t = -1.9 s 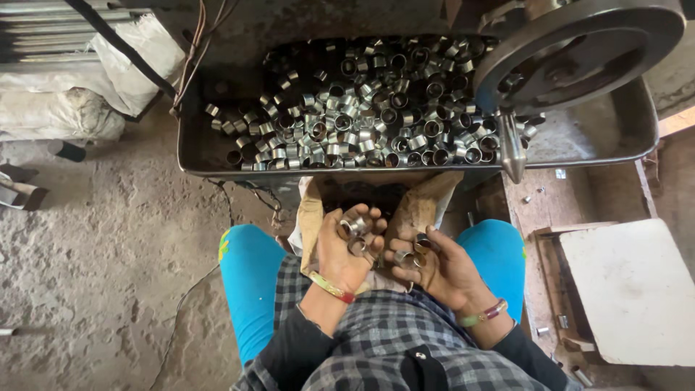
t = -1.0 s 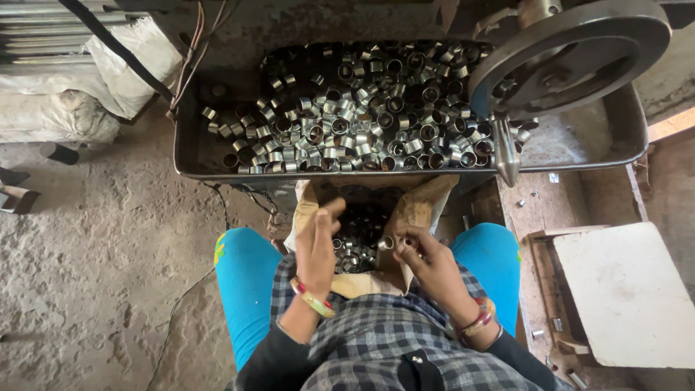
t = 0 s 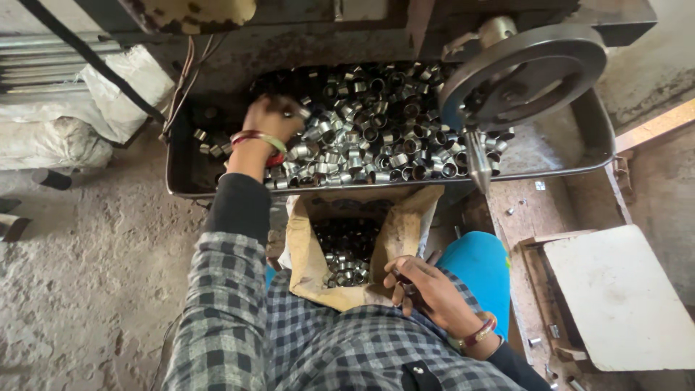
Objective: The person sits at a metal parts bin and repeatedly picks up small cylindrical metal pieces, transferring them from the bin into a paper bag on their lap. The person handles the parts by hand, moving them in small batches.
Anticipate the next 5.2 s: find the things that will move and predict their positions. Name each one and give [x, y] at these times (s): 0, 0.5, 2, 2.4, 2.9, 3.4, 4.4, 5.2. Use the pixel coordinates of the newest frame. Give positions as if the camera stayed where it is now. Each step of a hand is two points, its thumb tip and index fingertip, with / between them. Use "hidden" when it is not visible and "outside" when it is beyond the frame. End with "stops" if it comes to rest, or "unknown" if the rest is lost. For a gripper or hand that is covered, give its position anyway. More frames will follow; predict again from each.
small bunch of metal rings: [409, 289] [409, 276] [410, 279] [408, 278] [408, 279] [405, 278] [408, 283] [384, 243]
handful of shiny metal rings: [291, 112] [303, 132] [353, 260] hidden hidden hidden hidden hidden
handful of shiny metal rings: hidden hidden hidden hidden [282, 122] [305, 150] [348, 249] [351, 263]
left hand: [299, 120]/[297, 109] [285, 122]/[295, 114] [342, 250]/[342, 244] [321, 164]/[315, 147] [291, 128]/[288, 103] [288, 142]/[291, 120] [347, 263]/[355, 227] [337, 233]/[366, 238]
right hand: [405, 262]/[390, 270] [412, 253]/[393, 261] [412, 255]/[392, 263] [410, 257]/[392, 266] [409, 257]/[392, 268] [408, 257]/[390, 267] [411, 260]/[392, 270] [394, 242]/[376, 228]

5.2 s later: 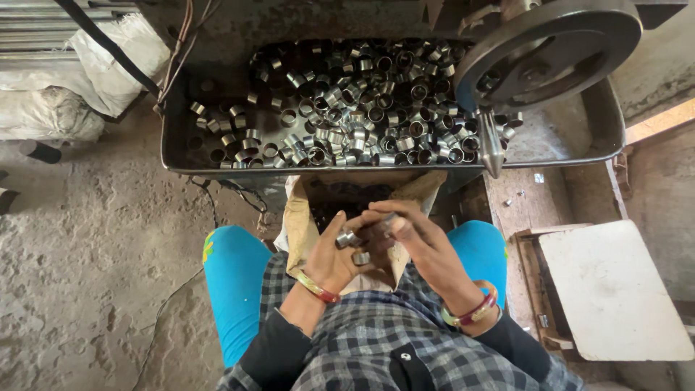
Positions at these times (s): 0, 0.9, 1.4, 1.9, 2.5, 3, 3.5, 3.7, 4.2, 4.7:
handful of shiny metal rings: hidden hidden [230, 122] [240, 110] [322, 172] [356, 209] [378, 223] hidden hidden hidden
handful of shiny metal rings: hidden hidden hidden hidden hidden [538, 129] [437, 191] [388, 219] [382, 237] [391, 247]
left hand: [339, 214]/[369, 220] [270, 126]/[216, 84] [259, 114]/[250, 106] [197, 92]/[221, 87] [295, 155]/[321, 144] [359, 213]/[356, 208] [367, 208]/[386, 205] [363, 201]/[390, 203] [360, 214]/[384, 209] [380, 228]/[394, 225]
right hand: [399, 223]/[381, 209] [496, 144]/[522, 109] [485, 142]/[502, 125] [473, 148]/[500, 115] [489, 129]/[510, 117] [544, 94]/[536, 95] [448, 195]/[430, 170] [394, 233]/[387, 204] [395, 234]/[396, 221] [414, 216]/[409, 220]

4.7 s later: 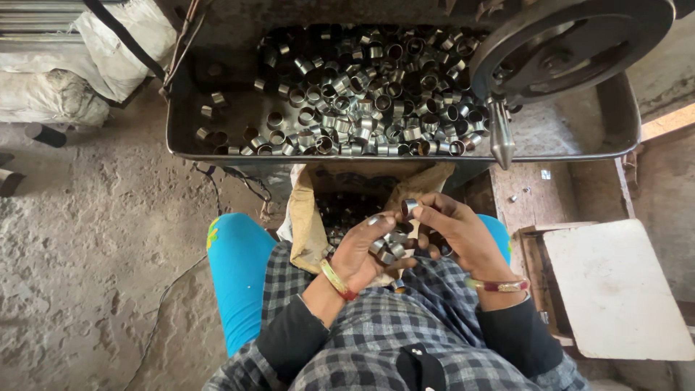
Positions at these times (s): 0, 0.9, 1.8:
handful of shiny metal rings: [395, 239] [329, 217] hidden
handful of shiny metal rings: [215, 138] [215, 138] [244, 124]
left hand: [385, 219]/[399, 217] [343, 209]/[346, 203] [249, 129]/[247, 113]
right hand: [420, 209]/[414, 212] [398, 289]/[408, 281] [471, 249]/[463, 265]

